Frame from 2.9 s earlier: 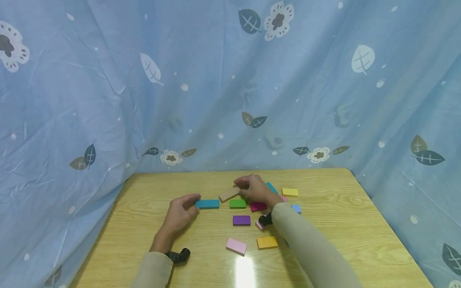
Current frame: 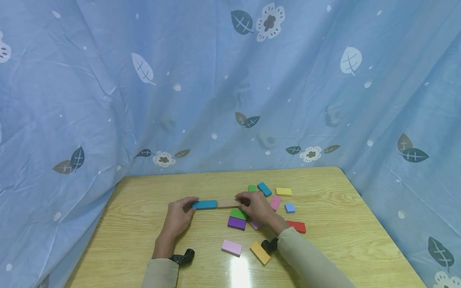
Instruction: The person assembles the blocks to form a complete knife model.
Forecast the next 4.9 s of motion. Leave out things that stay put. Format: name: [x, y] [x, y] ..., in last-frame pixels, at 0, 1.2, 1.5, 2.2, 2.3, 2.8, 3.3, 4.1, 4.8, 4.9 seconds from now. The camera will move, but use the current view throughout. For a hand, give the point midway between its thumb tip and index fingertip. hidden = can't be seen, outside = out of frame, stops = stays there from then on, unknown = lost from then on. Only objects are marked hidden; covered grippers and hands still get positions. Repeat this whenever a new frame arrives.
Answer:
green block: [253, 189] [253, 189] [254, 189] [257, 189] [257, 188] [259, 187] [266, 186] [265, 186] [251, 197] [252, 200]
short teal block: [264, 190] [264, 190] hidden hidden hidden hidden [270, 183] [276, 181] stops
small light blue square block: hidden hidden [285, 243] hidden hidden hidden [292, 244] [294, 245] stops
right hand: [238, 203] [237, 203] [247, 192] [261, 189] [262, 188] [263, 188] [271, 186] [270, 187] [257, 198] [257, 200]

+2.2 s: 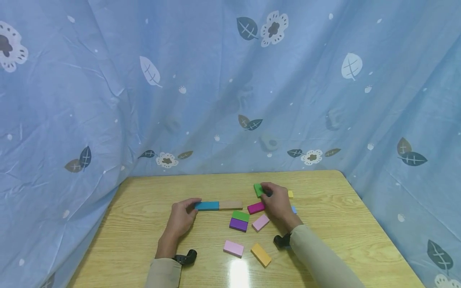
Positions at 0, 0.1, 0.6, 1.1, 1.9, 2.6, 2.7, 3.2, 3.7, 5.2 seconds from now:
green block: [259, 190] [259, 190] [260, 189] [267, 187] [267, 188] [253, 199] [253, 201] [252, 204] stops
right hand: [262, 191] [264, 190] [265, 190] [272, 188] [272, 189] [259, 200] [259, 202] [257, 205] stops

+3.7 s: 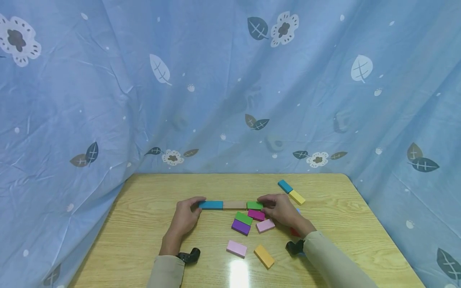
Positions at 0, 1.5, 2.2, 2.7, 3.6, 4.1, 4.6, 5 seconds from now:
bright pink block: [279, 209] [279, 209] [279, 209] [282, 210] [274, 203] [274, 205] stops
right hand: [260, 207] [259, 206] [280, 200] [287, 206] [281, 201] [279, 204] stops

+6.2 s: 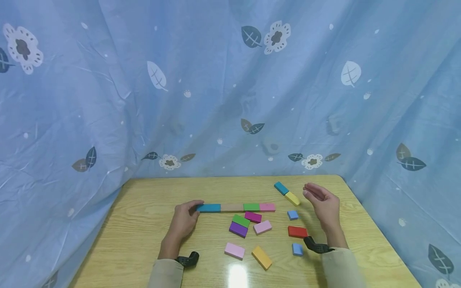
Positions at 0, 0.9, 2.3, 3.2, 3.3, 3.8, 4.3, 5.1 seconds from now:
yellow block: [292, 198] [292, 198] [289, 194] [283, 206] stops
right hand: [306, 188] [303, 197] [297, 194] [290, 205] [290, 205] [288, 206] [288, 206] [288, 200]

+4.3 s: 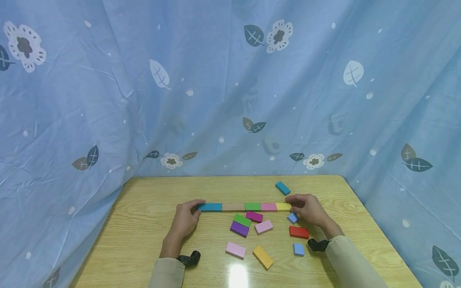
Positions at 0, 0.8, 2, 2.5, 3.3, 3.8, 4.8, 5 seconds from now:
magenta block: [254, 217] [254, 217] [254, 217] [254, 216] [260, 219] [260, 219] [264, 216] [262, 213]
right hand: [290, 206] [289, 200] [262, 216] [262, 216] [269, 219] stops

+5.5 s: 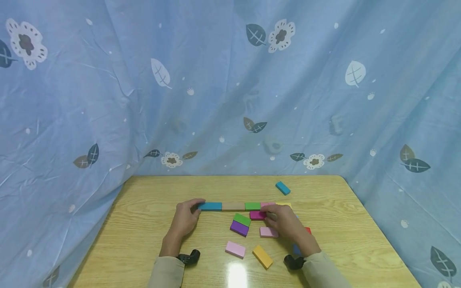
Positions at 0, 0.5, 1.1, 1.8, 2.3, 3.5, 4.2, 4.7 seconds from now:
green block: [242, 219] [242, 219] [242, 219] [241, 220] [234, 225] [235, 227] [239, 215] [240, 215]
purple block: [239, 228] [239, 228] [239, 228] [239, 228] [234, 236] stops
right hand: [263, 218] [259, 218] [258, 217] [249, 221] [236, 231] [241, 229] [244, 216] [244, 216]

